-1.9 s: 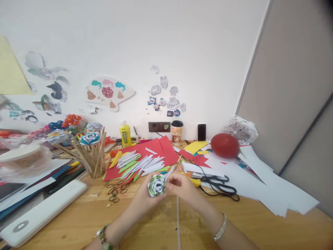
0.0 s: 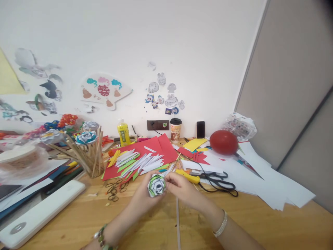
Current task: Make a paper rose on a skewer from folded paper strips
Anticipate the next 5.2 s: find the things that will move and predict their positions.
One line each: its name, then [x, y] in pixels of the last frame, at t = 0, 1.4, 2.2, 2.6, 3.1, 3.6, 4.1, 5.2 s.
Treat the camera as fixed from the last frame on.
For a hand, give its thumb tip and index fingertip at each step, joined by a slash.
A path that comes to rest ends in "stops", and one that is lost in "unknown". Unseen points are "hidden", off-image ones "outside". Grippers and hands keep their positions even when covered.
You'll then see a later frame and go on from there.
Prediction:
green and white paper rose: [157, 185] [156, 191] [158, 194] [158, 190] [158, 191] [159, 191] [159, 192] [159, 185]
left hand: [165, 191]/[160, 176] [166, 200]/[159, 181] [165, 199]/[163, 183] [162, 194]/[161, 180] [161, 194]/[163, 180] [161, 195]/[163, 179] [160, 195]/[163, 181] [162, 193]/[163, 176]
right hand: [165, 185]/[165, 187] [164, 188]/[165, 184] [163, 184]/[168, 182] [166, 184]/[164, 188] [164, 184]/[164, 189] [166, 184]/[164, 189] [166, 185]/[166, 190] [172, 174]/[172, 179]

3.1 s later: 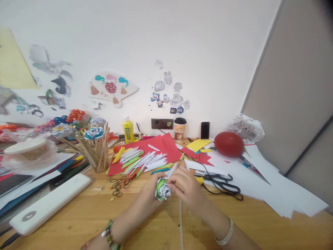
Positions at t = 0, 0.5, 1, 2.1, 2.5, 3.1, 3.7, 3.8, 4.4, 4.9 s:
left hand: [165, 193]/[167, 179] [165, 193]/[167, 178] [164, 193]/[168, 179] [166, 191]/[167, 174] [167, 196]/[173, 176] [167, 197]/[174, 178] [166, 198]/[174, 179] [166, 199]/[174, 179] [167, 196]/[169, 179] [166, 199]/[175, 181]
right hand: [169, 183]/[169, 188] [170, 183]/[169, 188] [170, 183]/[170, 189] [177, 173]/[177, 179] [169, 184]/[169, 187] [169, 184]/[171, 188] [170, 184]/[171, 188] [171, 183]/[171, 188] [175, 178]/[173, 180] [168, 188]/[171, 189]

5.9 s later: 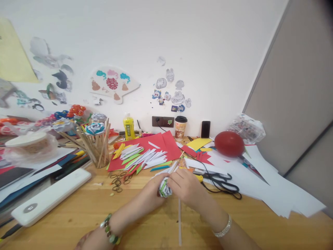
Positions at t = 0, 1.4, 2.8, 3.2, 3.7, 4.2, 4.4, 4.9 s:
green and white paper rose: [165, 187] [165, 197] [165, 199] [166, 196] [162, 181] stops
left hand: [165, 195]/[174, 180] [166, 203]/[177, 190] [167, 204]/[181, 187] [168, 201]/[178, 183] [168, 189]/[167, 174] [162, 189]/[165, 175] stops
right hand: [170, 181]/[171, 185] [165, 191]/[167, 193] [167, 192]/[164, 190] [165, 185]/[164, 184] [172, 175]/[171, 176] [164, 187]/[164, 181] stops

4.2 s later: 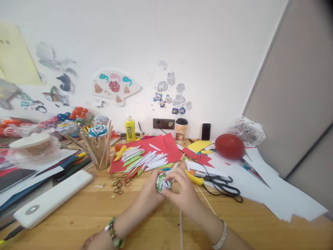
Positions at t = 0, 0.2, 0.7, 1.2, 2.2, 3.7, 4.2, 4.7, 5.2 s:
left hand: [164, 191]/[166, 178] [164, 190]/[166, 178] [164, 191]/[165, 178] [164, 191]/[166, 178] [165, 189]/[164, 176] [171, 193]/[167, 178] [172, 193]/[168, 179] [170, 194]/[170, 180] [167, 194]/[169, 180]
right hand: [165, 190]/[166, 183] [166, 186]/[166, 182] [166, 187]/[164, 183] [167, 185]/[166, 181] [171, 181]/[171, 176] [168, 189]/[167, 178] [169, 191]/[166, 180] [168, 188]/[168, 180] [168, 185]/[168, 180]

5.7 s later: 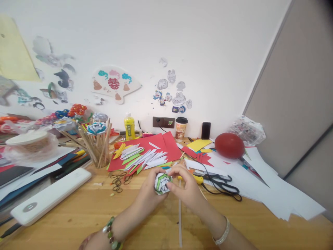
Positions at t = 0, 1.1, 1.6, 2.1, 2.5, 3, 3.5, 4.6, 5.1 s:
green and white paper rose: [162, 183] [162, 182] [162, 182] [162, 182] [163, 182] [162, 181] [163, 182] [162, 182] [163, 176]
left hand: [166, 188]/[164, 175] [162, 183]/[161, 172] [162, 183]/[162, 172] [161, 183]/[163, 172] [162, 185]/[165, 173] [161, 184]/[163, 172] [162, 185]/[164, 172] [170, 187]/[168, 174] [167, 185]/[166, 166]
right hand: [169, 184]/[170, 178] [169, 183]/[167, 185] [170, 183]/[165, 183] [170, 180]/[166, 182] [170, 179]/[169, 182] [170, 182]/[168, 184] [170, 183]/[164, 182] [173, 170]/[169, 171] [171, 171]/[164, 169]

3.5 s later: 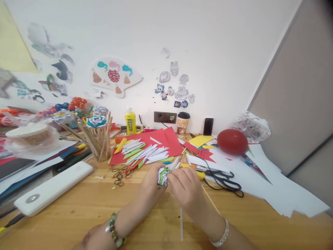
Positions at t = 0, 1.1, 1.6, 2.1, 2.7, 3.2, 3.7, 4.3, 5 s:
left hand: [163, 180]/[166, 167] [172, 182]/[170, 169] [169, 179]/[167, 161] [165, 179]/[164, 160] [166, 182]/[170, 166] [165, 180]/[169, 167] [166, 179]/[168, 167] [168, 179]/[169, 168] [169, 180]/[170, 169]
right hand: [172, 178]/[166, 177] [175, 165]/[171, 166] [173, 166]/[165, 164] [160, 183]/[159, 165] [167, 180]/[161, 173] [165, 179]/[161, 170] [166, 180]/[161, 169] [166, 179]/[161, 168] [166, 180]/[160, 173]

